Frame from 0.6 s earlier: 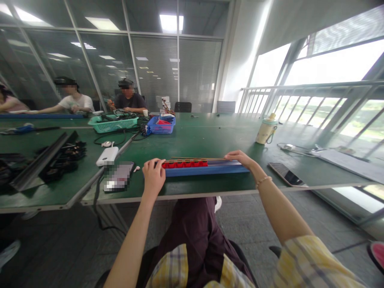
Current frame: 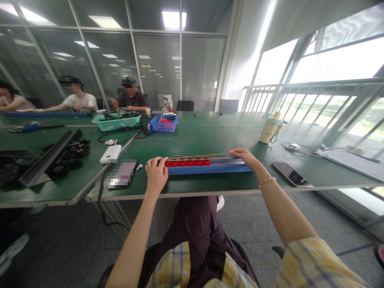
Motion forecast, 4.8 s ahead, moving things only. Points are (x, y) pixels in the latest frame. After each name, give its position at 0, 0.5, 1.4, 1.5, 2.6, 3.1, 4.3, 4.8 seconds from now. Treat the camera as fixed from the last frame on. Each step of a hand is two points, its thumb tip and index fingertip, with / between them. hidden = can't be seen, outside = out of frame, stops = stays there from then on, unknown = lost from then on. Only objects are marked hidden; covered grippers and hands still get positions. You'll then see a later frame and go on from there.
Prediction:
right hand: (230, 152)/(231, 157) (238, 146)/(237, 151) (235, 146)/(234, 154) (233, 148)/(233, 154) (230, 156)/(228, 159) (232, 155)/(228, 158) (228, 152)/(225, 156) (229, 159)/(228, 160)

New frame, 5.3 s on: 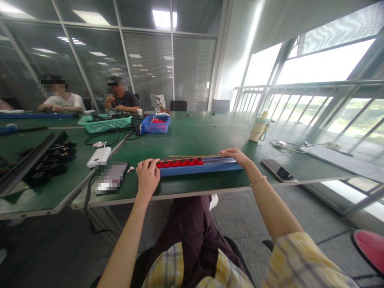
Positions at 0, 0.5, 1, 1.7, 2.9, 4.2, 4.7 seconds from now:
right hand: (222, 153)/(223, 157) (230, 144)/(229, 152) (238, 142)/(236, 150) (235, 144)/(231, 150) (220, 153)/(224, 156) unknown

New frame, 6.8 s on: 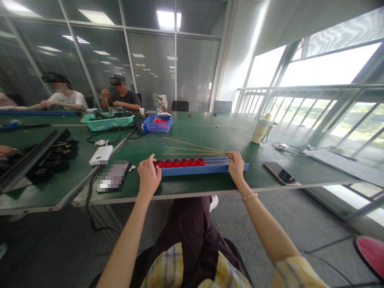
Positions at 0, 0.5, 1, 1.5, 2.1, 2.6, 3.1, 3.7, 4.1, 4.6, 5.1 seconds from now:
bunch of thin brass rods: (197, 150) (195, 153) (194, 154) (200, 153) (198, 153) (193, 154) (192, 155) (194, 155) (201, 154) (195, 155) (193, 157)
left hand: (157, 167)/(155, 155) (158, 166)/(159, 160) (159, 167)/(165, 161) (159, 168)/(165, 162) (159, 167)/(164, 162) (157, 166)/(157, 157) (157, 166)/(160, 160) (158, 167)/(163, 160) (158, 167)/(163, 160) (156, 166)/(154, 155) (156, 167)/(157, 158)

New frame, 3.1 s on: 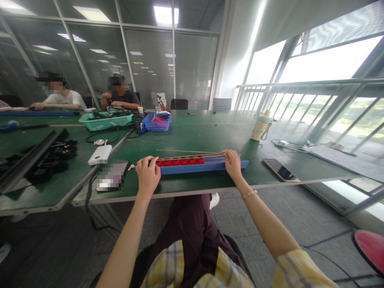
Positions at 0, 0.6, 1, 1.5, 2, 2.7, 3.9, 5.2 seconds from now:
bunch of thin brass rods: (191, 154) (192, 153) (200, 152) (194, 153) stops
left hand: (155, 165)/(159, 159) (156, 166)/(161, 159) (156, 166)/(161, 159) (154, 164)/(152, 154) (154, 165)/(155, 157) stops
right hand: (225, 154)/(220, 155) (226, 153)/(221, 154) (234, 152)/(228, 152) (230, 152)/(225, 154) (226, 153)/(221, 156) (227, 153)/(223, 150) stops

